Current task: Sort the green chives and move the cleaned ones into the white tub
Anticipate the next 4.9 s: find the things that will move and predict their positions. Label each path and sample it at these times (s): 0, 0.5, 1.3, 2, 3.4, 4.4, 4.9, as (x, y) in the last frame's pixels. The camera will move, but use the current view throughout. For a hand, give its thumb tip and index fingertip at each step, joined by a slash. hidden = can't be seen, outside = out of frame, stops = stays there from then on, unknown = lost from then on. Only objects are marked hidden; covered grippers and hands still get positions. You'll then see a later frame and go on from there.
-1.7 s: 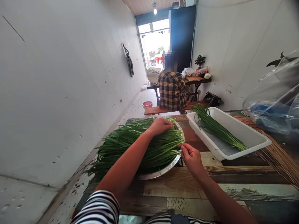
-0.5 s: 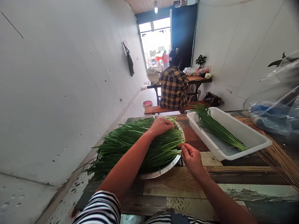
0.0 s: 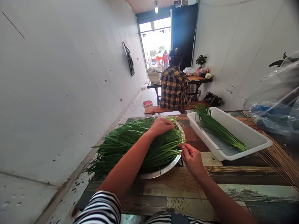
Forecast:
left hand: (174, 126)/(175, 127) (174, 127)/(175, 127) (168, 123)/(169, 123) (169, 124)/(169, 124) (173, 127)/(174, 126) stops

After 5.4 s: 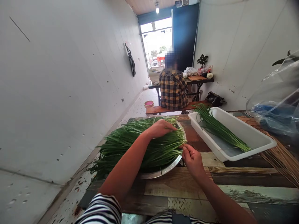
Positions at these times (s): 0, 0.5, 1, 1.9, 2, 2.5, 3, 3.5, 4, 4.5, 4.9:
left hand: (171, 129)/(177, 130) (166, 128)/(168, 128) (167, 128)/(169, 129) (166, 125)/(167, 125) (170, 124)/(170, 124) (175, 126)/(176, 127) (176, 127)/(176, 127) (175, 128)/(176, 127) (175, 128)/(177, 126) (171, 129)/(179, 129) (170, 126)/(171, 125)

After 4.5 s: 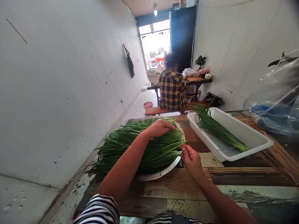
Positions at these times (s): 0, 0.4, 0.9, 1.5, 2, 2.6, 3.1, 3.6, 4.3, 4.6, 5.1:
left hand: (170, 130)/(177, 130) (169, 127)/(170, 126) (172, 127)/(173, 126) (176, 128)/(176, 127) (176, 128)/(176, 127) (176, 128)/(175, 127) (176, 128)/(175, 127) (174, 128)/(175, 127) (176, 127)/(174, 128) (177, 128)/(176, 130) (178, 132)/(176, 135)

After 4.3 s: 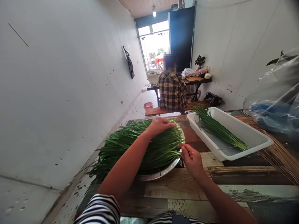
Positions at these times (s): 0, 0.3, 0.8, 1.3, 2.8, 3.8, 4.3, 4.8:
left hand: (175, 127)/(174, 128) (176, 128)/(175, 130) (177, 132)/(175, 135) (171, 130)/(170, 130) (173, 128)/(174, 128) (173, 128)/(175, 128) (173, 129)/(175, 128) (173, 131)/(177, 131)
right hand: (181, 147)/(176, 148) (181, 147)/(176, 147) (181, 146)/(180, 154) (180, 149)/(178, 154) (181, 147)/(181, 155) stops

